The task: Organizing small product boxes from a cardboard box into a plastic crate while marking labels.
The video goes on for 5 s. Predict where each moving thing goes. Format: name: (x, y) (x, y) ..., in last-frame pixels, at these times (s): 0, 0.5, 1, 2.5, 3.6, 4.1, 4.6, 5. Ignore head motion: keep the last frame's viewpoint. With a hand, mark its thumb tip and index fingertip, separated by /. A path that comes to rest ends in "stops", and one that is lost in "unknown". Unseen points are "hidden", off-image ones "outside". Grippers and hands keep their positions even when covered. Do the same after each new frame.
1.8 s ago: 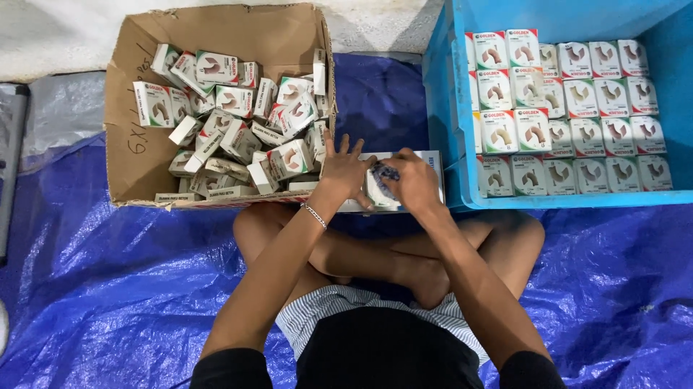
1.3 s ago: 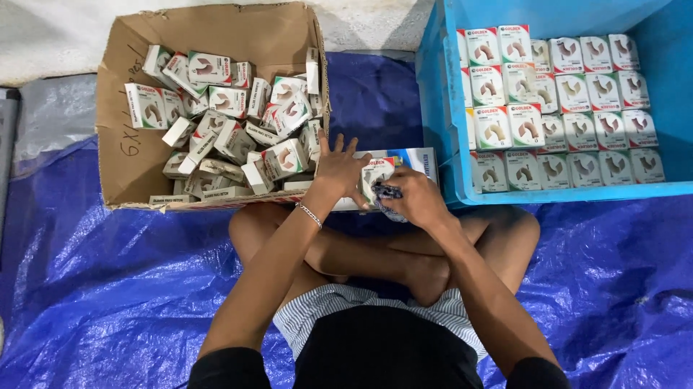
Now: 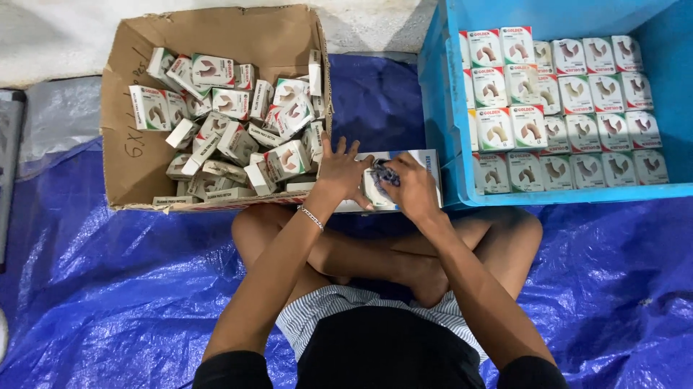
crumpled blue patterned cloth: (386, 176) (386, 172) (380, 197) (387, 201) (396, 169) (402, 198) (398, 175) (400, 188)
right hand: (383, 183)/(385, 168) (384, 176)/(387, 162) (377, 205)/(379, 192) (381, 205)/(383, 193) (391, 163)/(403, 160) (399, 190)/(406, 187) (390, 174)/(405, 165) (392, 182)/(404, 181)

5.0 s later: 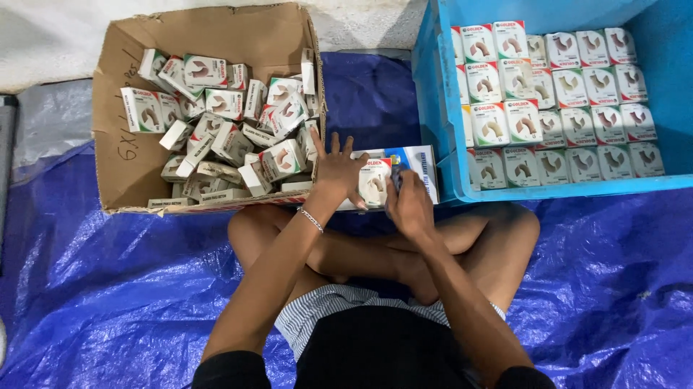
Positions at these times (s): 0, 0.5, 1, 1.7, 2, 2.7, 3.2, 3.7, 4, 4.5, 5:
crumpled blue patterned cloth: (395, 185) (394, 187) (400, 184) (398, 180) (403, 196) (401, 201) (403, 189) (395, 174) (399, 204) (396, 173) (400, 209)
left hand: (363, 208)/(366, 157) (364, 209)/(365, 156) (378, 209)/(348, 182) (371, 200)/(353, 181) (371, 201)/(356, 180) (379, 186)/(360, 180) (377, 200)/(357, 164) (378, 210)/(362, 174) (378, 209)/(362, 172) (378, 211)/(364, 160) (378, 213)/(363, 163)
right hand: (387, 180)/(399, 178) (384, 184)/(398, 177) (383, 189)/(413, 170) (387, 177)/(398, 171) (393, 189)/(399, 181) (391, 190)/(401, 186) (394, 178)/(407, 173) (389, 164)/(398, 160) (388, 190)/(399, 191) (384, 164)/(396, 160) (388, 195)/(401, 193)

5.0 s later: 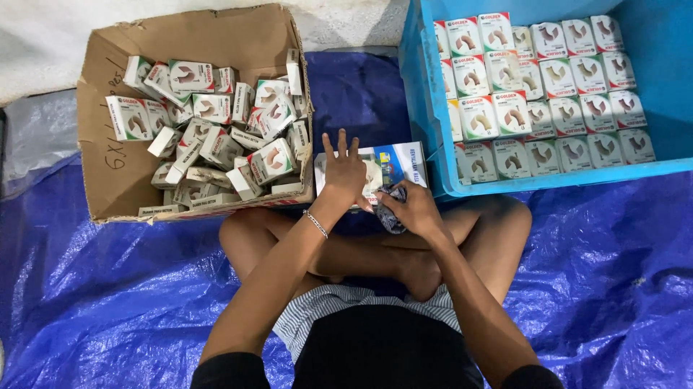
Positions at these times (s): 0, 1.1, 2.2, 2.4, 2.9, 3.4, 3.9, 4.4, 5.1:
crumpled blue patterned cloth: (392, 206) (392, 204) (384, 173) (383, 172) (402, 212) (394, 177) (396, 203) (387, 168) (397, 199)
left hand: (370, 212)/(354, 162) (371, 200)/(355, 161) (370, 205)/(354, 159) (372, 211)/(356, 159) (378, 203)/(342, 182) (363, 199)/(356, 162) (369, 198)/(356, 161) (366, 197)/(356, 161) (376, 197)/(349, 172)
right hand: (379, 193)/(392, 190) (376, 188)/(389, 189) (373, 160)/(386, 159) (373, 159)/(386, 158) (383, 196)/(397, 195) (384, 163)/(396, 158) (380, 187)/(393, 188) (377, 152)/(389, 154) (384, 179)/(397, 182)

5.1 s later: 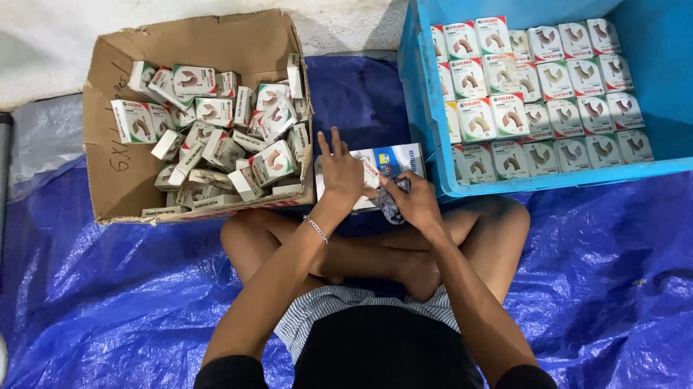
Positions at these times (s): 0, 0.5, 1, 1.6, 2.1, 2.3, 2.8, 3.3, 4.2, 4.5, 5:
crumpled blue patterned cloth: (395, 199) (383, 177) (394, 209) (388, 196) (383, 180) (381, 176) (390, 210) (383, 181) (379, 174) (392, 213) (391, 200)
left hand: (375, 197)/(348, 173) (364, 217)/(352, 168) (364, 214)/(354, 166) (362, 216)/(352, 175) (361, 214)/(351, 169) (361, 215)/(349, 175) (360, 215)/(351, 176) (363, 215)/(353, 167) (358, 208)/(352, 171) (354, 202)/(351, 174) (367, 207)/(336, 189)
right hand: (382, 179)/(395, 182) (372, 161)/(382, 158) (377, 192)/(388, 190) (375, 179)/(385, 179) (372, 166)/(383, 166) (369, 160)/(381, 159) (380, 191)/(391, 191) (371, 165)/(384, 165) (370, 159)/(381, 157) (379, 196)/(392, 194) (382, 181)/(396, 176)

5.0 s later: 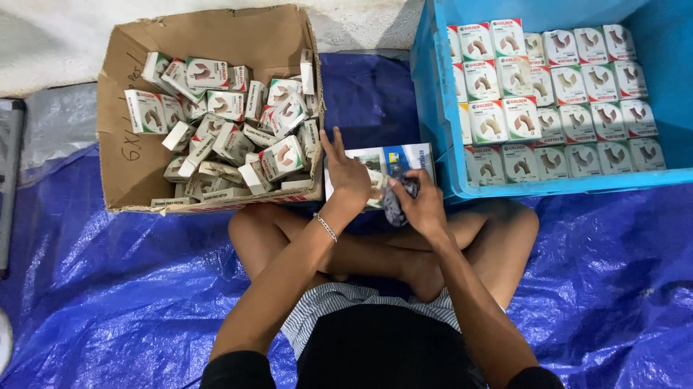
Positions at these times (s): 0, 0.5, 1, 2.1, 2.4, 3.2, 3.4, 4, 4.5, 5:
crumpled blue patterned cloth: (400, 199) (400, 173) (395, 176) (397, 196) (396, 186) (396, 189) (393, 172) (394, 201) (392, 176) (398, 211)
left hand: (374, 205)/(344, 186) (373, 202)/(368, 172) (372, 197)/(369, 160) (372, 197)/(368, 161) (371, 197)/(369, 161) (370, 199)/(368, 162) (370, 198)/(367, 161) (370, 198)/(368, 163) (369, 199)/(367, 162) (369, 197)/(364, 166)
right hand: (391, 180)/(405, 176) (395, 156)/(403, 151) (386, 163)/(391, 160) (388, 178)/(391, 180) (390, 169)/(389, 171) (386, 172)/(389, 171) (386, 157)/(389, 155) (387, 182)/(391, 182) (387, 160)/(392, 160) (385, 194)/(391, 190)

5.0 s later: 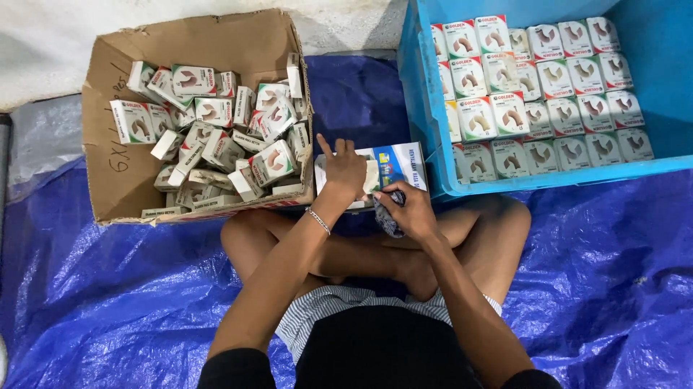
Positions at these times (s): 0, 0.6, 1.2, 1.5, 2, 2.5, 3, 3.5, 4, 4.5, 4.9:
crumpled blue patterned cloth: (390, 211) (395, 183) (370, 159) (375, 187) (364, 168) (371, 163) (378, 182) (368, 188) (366, 168) (372, 162) (376, 186)
left hand: (361, 198)/(355, 167) (359, 210)/(359, 155) (363, 198)/(351, 151) stops
right hand: (376, 194)/(382, 190) (392, 169)/(400, 158) (369, 164)/(367, 149) (367, 197)/(366, 181) (362, 174)/(362, 163) (369, 168)/(364, 153) (374, 184)/(379, 152) (357, 197)/(366, 164) (360, 171)/(367, 144) (362, 166)/(372, 142) (365, 189)/(374, 165)

